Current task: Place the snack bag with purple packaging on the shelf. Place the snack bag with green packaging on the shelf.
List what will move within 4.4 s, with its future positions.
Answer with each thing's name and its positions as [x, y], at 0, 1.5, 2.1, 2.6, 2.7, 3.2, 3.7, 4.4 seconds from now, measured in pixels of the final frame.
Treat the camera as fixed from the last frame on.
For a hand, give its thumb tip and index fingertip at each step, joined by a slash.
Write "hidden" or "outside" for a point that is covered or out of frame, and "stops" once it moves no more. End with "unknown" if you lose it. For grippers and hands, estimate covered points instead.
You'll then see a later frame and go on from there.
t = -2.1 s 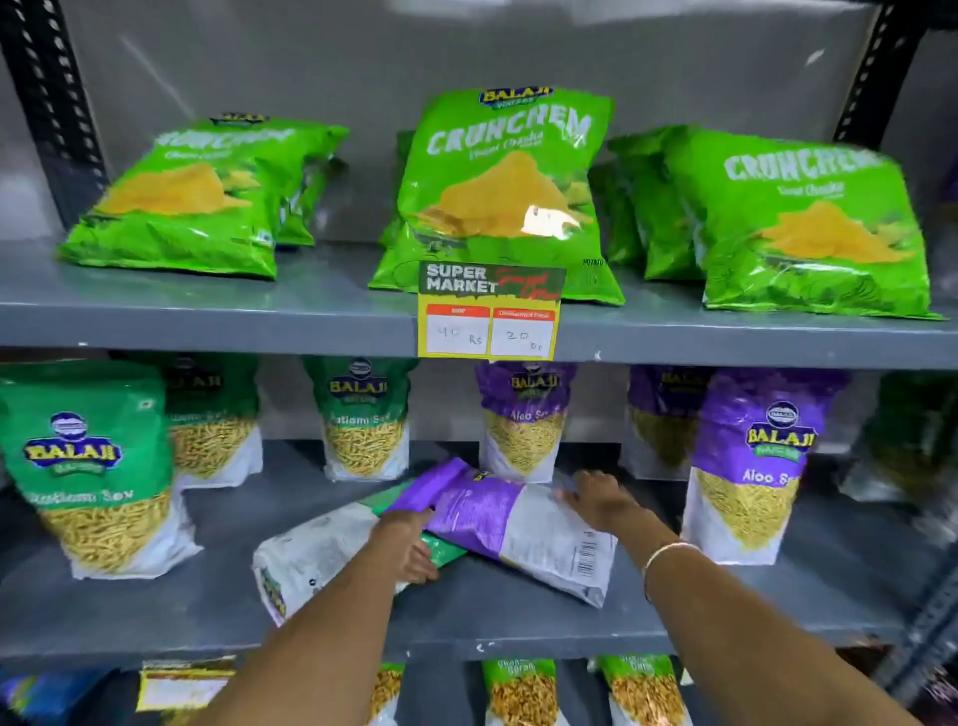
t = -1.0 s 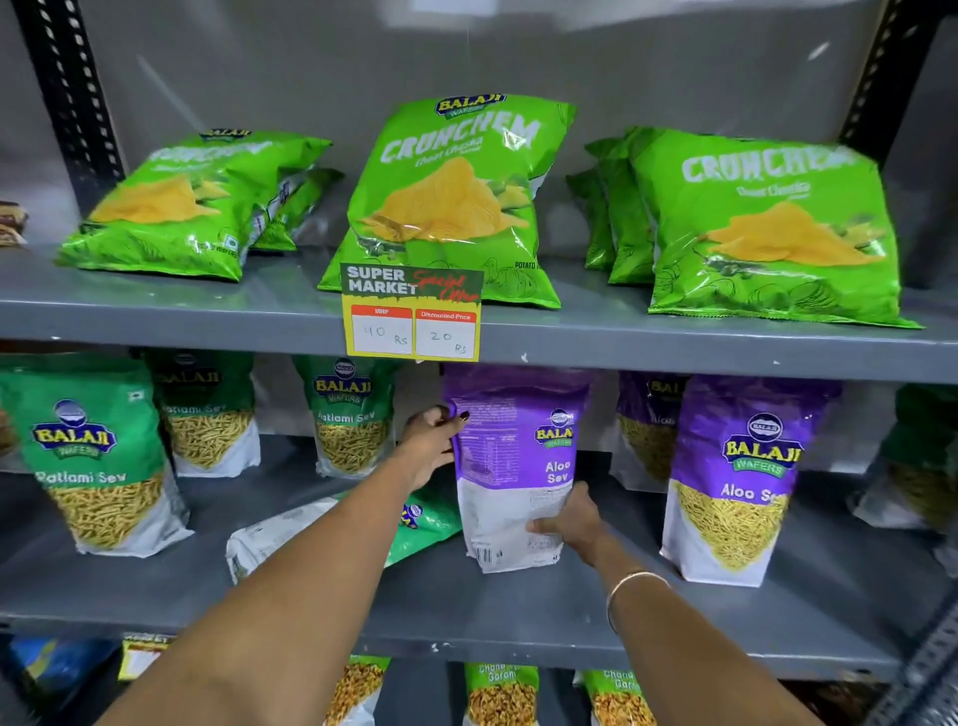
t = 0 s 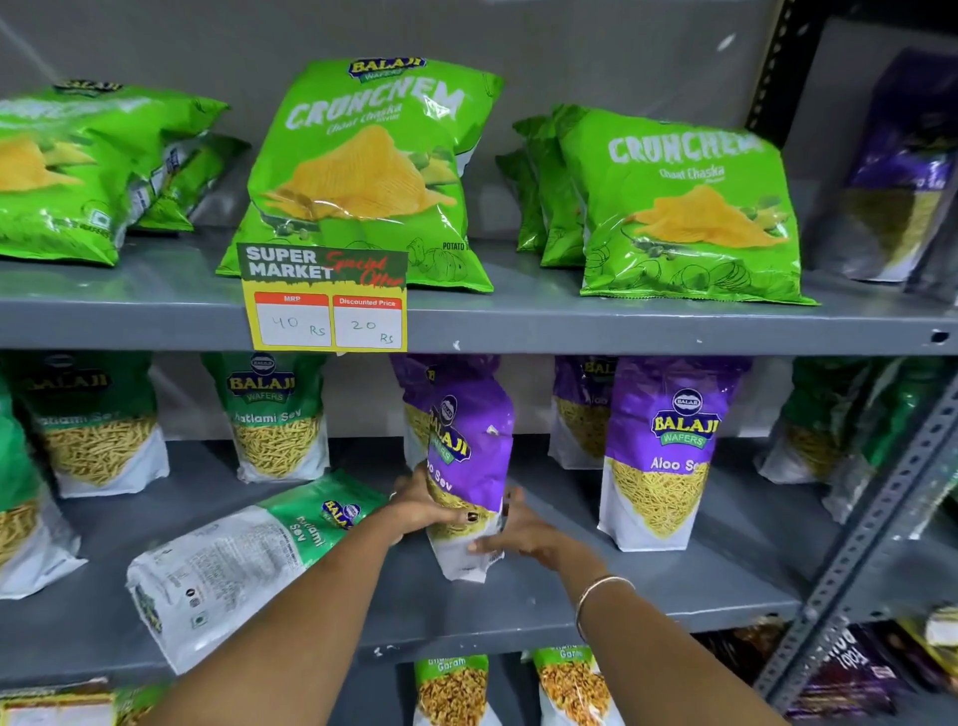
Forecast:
purple Aloo Sev snack bag: [465, 472] [476, 452] stops
green Ratlami Sev snack bag: [251, 566] [265, 563] [246, 497] [235, 457] [239, 457] [231, 475] [259, 464] [271, 451]
left hand: [467, 518]/[429, 465] [212, 533]/[195, 554] [195, 540]/[200, 523] [207, 539]/[208, 505] [204, 536]/[206, 508] [189, 541]/[192, 528] [219, 529]/[221, 489] [145, 553]/[124, 572]
right hand: [463, 560]/[484, 507] [365, 523]/[358, 523] [334, 414]/[329, 411] [274, 440]/[296, 423] [272, 504]/[312, 479] [254, 546]/[263, 510] [268, 535]/[300, 500] [278, 566]/[287, 572]

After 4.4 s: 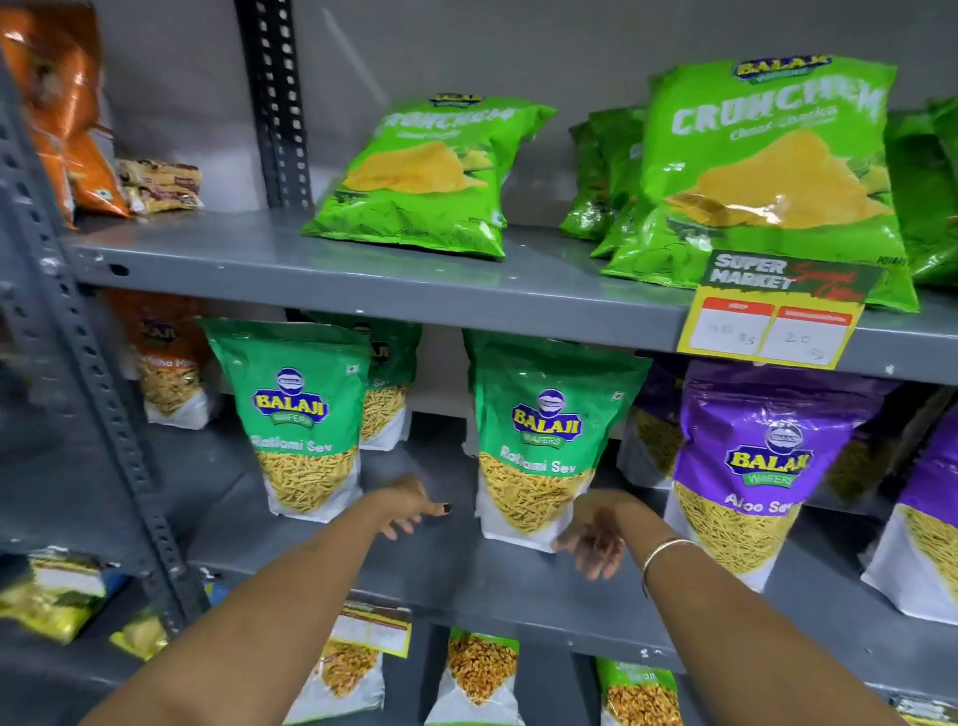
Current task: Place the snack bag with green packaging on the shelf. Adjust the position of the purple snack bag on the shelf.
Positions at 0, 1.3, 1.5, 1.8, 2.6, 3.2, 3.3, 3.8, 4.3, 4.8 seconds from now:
purple Aloo Sev snack bag: [756, 472] [756, 472] [756, 472] [756, 472] [756, 472] [756, 472] [756, 472] [756, 472] [754, 483] [800, 538]
green Ratlami Sev snack bag: [545, 442] [545, 442] [545, 442] [545, 442] [537, 464] [524, 492] stops
green Ratlami Sev snack bag: [296, 418] [286, 458] [291, 459] [274, 462] stops
left hand: [434, 510]/[412, 522] [261, 543]/[262, 498] [241, 569]/[237, 552] [380, 578]/[363, 586] [508, 538]/[479, 520] [484, 559]/[470, 543] [484, 559]/[469, 539] [644, 639]/[624, 653] [736, 560]/[687, 533] [773, 620]/[714, 579]
right hand: [547, 546]/[554, 554] [276, 536]/[317, 497] [293, 539]/[348, 501] [478, 544]/[505, 547] [546, 539]/[570, 509] [540, 565]/[562, 539] [541, 564]/[561, 539] [735, 582]/[760, 578] [772, 562]/[768, 537] [812, 615]/[806, 584]

